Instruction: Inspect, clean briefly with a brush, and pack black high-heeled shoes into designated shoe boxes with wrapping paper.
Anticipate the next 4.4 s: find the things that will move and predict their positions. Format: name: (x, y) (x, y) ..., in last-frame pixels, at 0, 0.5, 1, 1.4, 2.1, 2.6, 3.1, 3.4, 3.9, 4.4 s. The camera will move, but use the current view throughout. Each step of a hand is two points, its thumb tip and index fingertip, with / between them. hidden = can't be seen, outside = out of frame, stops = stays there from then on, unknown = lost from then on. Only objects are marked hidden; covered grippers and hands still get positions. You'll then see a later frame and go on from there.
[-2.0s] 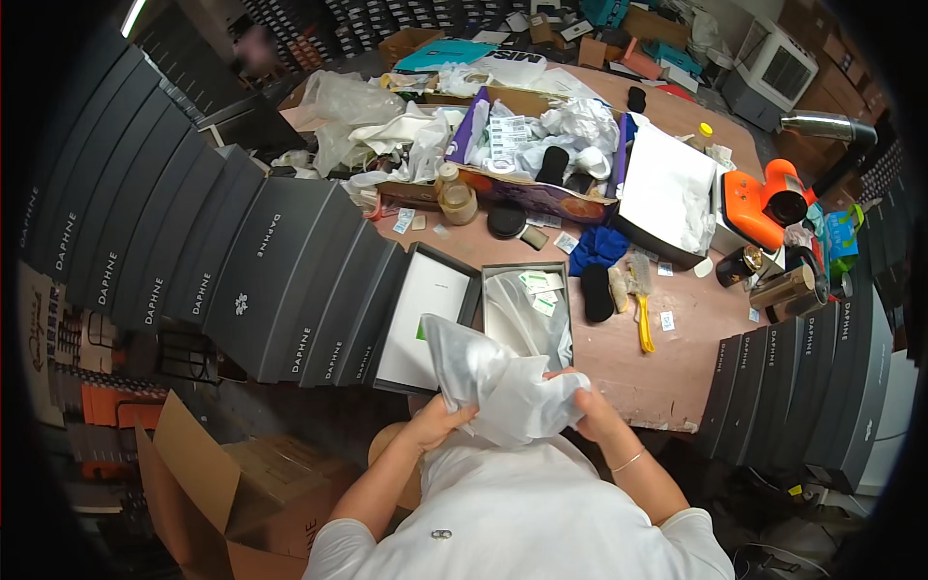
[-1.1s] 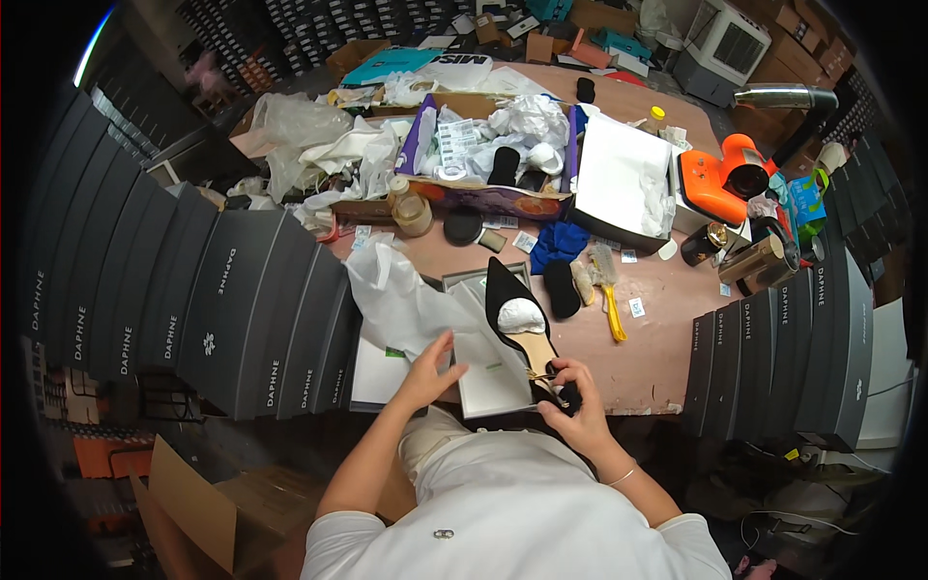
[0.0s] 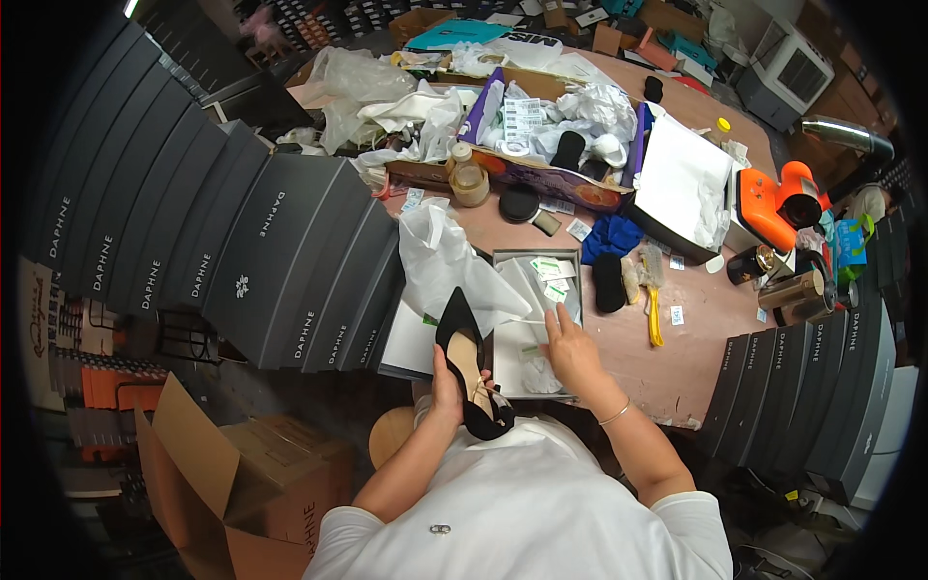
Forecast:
black high-heeled shoe: (467, 362) (485, 387) (476, 393) (471, 385) (480, 371) (473, 378) (498, 388) (498, 381) (520, 364) (533, 358)
white paper stuffing wad: (539, 373) (539, 373) (539, 373) (539, 373) (539, 373) (534, 373) (496, 358) (497, 355) (525, 346) (544, 339)
white toe insert: hidden (513, 361) (513, 361) (513, 361) (487, 358) (469, 355) hidden hidden hidden hidden
left hand: (433, 345)/(475, 350) (434, 326)/(465, 326) (448, 337)/(462, 335) (440, 336)/(462, 342) (442, 348)/(484, 348) (476, 365)/(490, 369) (468, 353)/(504, 355) (476, 360)/(508, 360) (519, 345)/(532, 354) (539, 333)/(548, 360)
right hand: (542, 341)/(550, 322) (433, 369)/(469, 381) (430, 373)/(455, 380) (441, 404)/(457, 386) (544, 371)/(547, 368) (532, 385)/(532, 359) (494, 369)/(510, 349) (493, 370)/(504, 344) (649, 298)/(662, 295) (658, 319)/(661, 299)

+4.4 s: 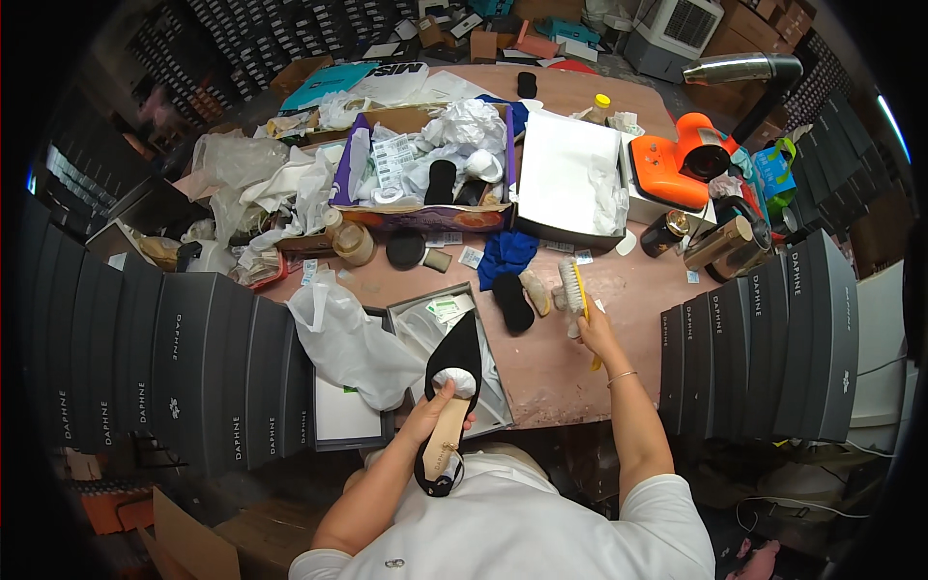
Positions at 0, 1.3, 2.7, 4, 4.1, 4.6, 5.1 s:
black high-heeled shoe: (451, 402) (445, 416) (378, 400) (384, 391) (384, 391) (390, 408) (391, 396)
white paper stuffing wad: (455, 381) hidden (374, 376) (374, 355) (372, 360) (378, 379) (379, 362)
yellow-handled brush: (580, 304) (487, 364) hidden (374, 367) stops
off-white rag: (538, 293) (538, 293) (528, 324) (463, 338) (449, 316) (489, 158) (503, 180)
left hand: (448, 378)/(468, 398) (448, 378)/(444, 365) (364, 384)/(392, 386) (381, 369)/(408, 373) (380, 372)/(408, 375) (386, 392)/(413, 404) (388, 378)/(411, 386)
right hand: (580, 321)/(578, 299) (524, 368)/(499, 344) (516, 353)/(530, 333) (472, 318)/(471, 321) (496, 292)/(489, 302) (512, 144)/(509, 145) (520, 183)/(512, 176)

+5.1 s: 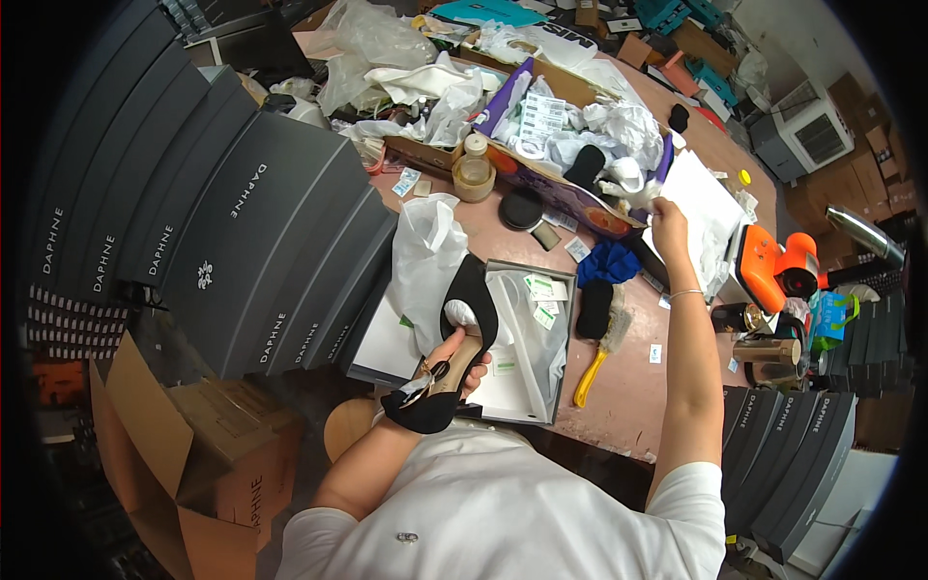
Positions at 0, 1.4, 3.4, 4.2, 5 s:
black high-heeled shoe: (455, 351) (465, 363) (541, 388) (645, 407) (604, 418)
off-white rag: (641, 196) (633, 207) (638, 220) stops
left hand: (460, 332)/(480, 350) (459, 338)/(490, 369) (476, 333)/(491, 343) (594, 439)/(613, 389) (585, 411)/(595, 370)
right hand: (658, 208)/(654, 198) (669, 220)/(658, 221) (620, 395)/(582, 389) (683, 436)/(662, 414) (646, 442)/(616, 416)

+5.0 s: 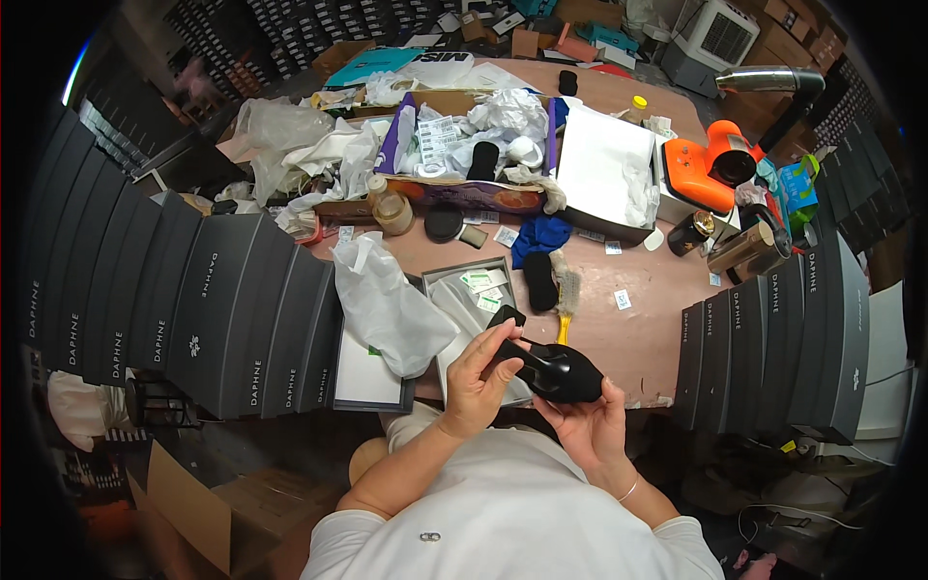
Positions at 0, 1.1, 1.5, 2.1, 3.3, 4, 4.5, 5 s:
black high-heeled shoe: (547, 364) (525, 374) (528, 384) (428, 338) (381, 350) (403, 347) (401, 351) (401, 330)
black cleaning cloth: (539, 281) (539, 281) (539, 281) (536, 275) (479, 428) (427, 395) (526, 347) (553, 326)
left hand: (520, 361)/(511, 319) (469, 343)/(490, 328) (470, 392)/(487, 342) (452, 374)/(411, 311) (424, 359)/(417, 326) (440, 350)/(440, 309) (448, 378)/(434, 327) (402, 372)/(414, 362)
right hand: (607, 375)/(566, 361) (589, 382)/(549, 365) (562, 397)/(537, 387) (532, 287)/(536, 266) (510, 418)/(481, 407) (450, 413)/(421, 387) (535, 335)/(527, 320) (494, 329)/(483, 309)

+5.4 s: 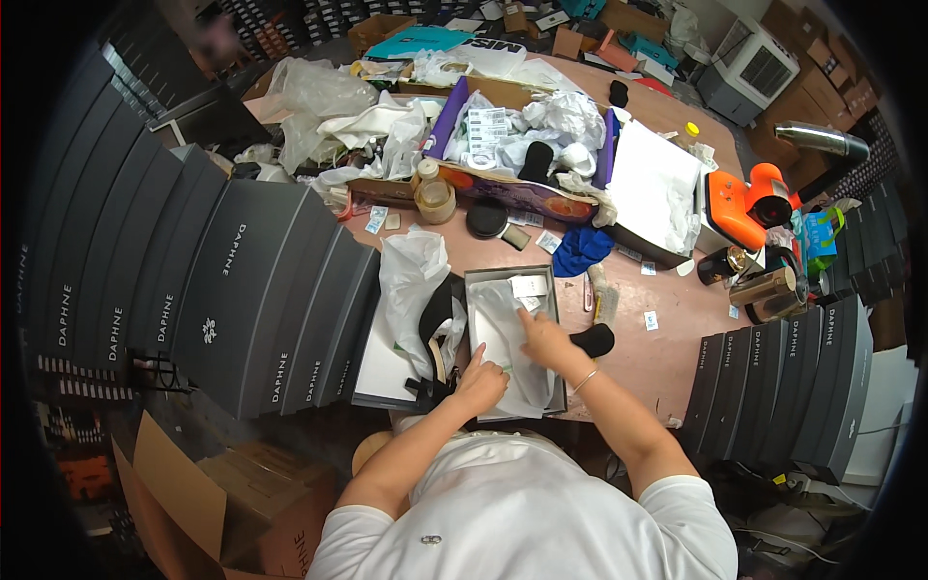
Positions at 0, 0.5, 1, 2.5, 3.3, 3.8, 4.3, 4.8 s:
black high-heeled shoe: hidden (525, 342) (498, 363) (482, 364) (466, 402) (473, 395) (476, 417) (459, 390)
white shoe bag: (522, 336) (526, 341) (499, 349) (523, 327) stops
white paper stuffing wad: hidden hidden hidden (486, 338) (515, 319) stops
left hand: (501, 386)/(498, 379) (499, 378)/(502, 369) (466, 376)/(491, 363) (466, 355)/(496, 355) (426, 381)/(466, 376) (427, 377)/(457, 363) (438, 332)/(452, 338) (429, 343)/(445, 331)
right hand: (532, 339)/(517, 303) (533, 346)/(533, 304) (522, 346)/(533, 354) (556, 397)/(543, 367) (461, 383)/(461, 375) (448, 393)/(459, 360) (425, 394)/(430, 356) (434, 423)/(437, 396)

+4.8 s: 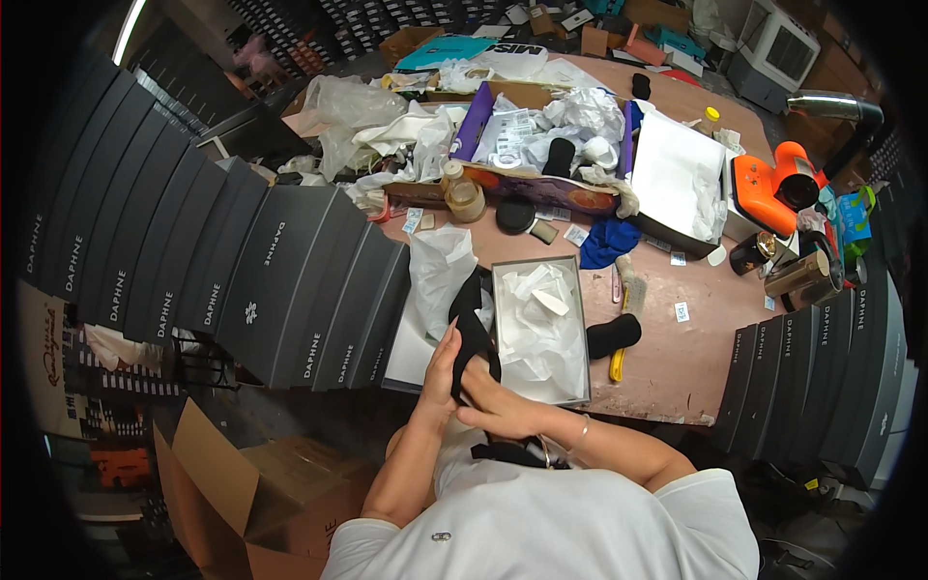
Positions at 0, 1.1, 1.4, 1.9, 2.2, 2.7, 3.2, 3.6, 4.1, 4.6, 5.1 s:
black high-heeled shoe: (465, 294) (465, 294) (465, 294) (465, 294) (465, 294) (465, 294) (465, 294) (465, 294) (465, 294) (465, 333) (478, 356)
black high-heeled shoe: (481, 377) (503, 377) (492, 378) (498, 378) (501, 381) (500, 371) (516, 379) (495, 355) (541, 341) stops
white paper stuffing wad: (532, 316) (532, 316) (532, 316) (532, 316) (532, 316) (491, 347) (520, 348) (498, 321) (538, 314) (547, 326) (544, 324)
white toe insert: (550, 302) (500, 371) (500, 365) (489, 365) (493, 360) hidden hidden hidden (540, 331) stops
left hand: (453, 330)/(471, 321) (466, 358)/(501, 354) (462, 362)/(496, 360) (462, 358)/(501, 356) (484, 371)/(503, 372) (478, 356)/(511, 361) (502, 362)/(530, 374) (504, 342)/(537, 350) (529, 349)/(547, 359) (460, 361)/(471, 355) (471, 365)/(489, 352)
right hand: (451, 403)/(459, 382) (510, 398)/(506, 387) (519, 372)/(522, 365) (501, 392)/(499, 383) (508, 355)/(511, 343) (512, 363)/(505, 338) (526, 357)/(539, 306) (589, 391)/(590, 372) (539, 410)/(551, 373) (567, 385)/(550, 366) (547, 364)/(530, 353)

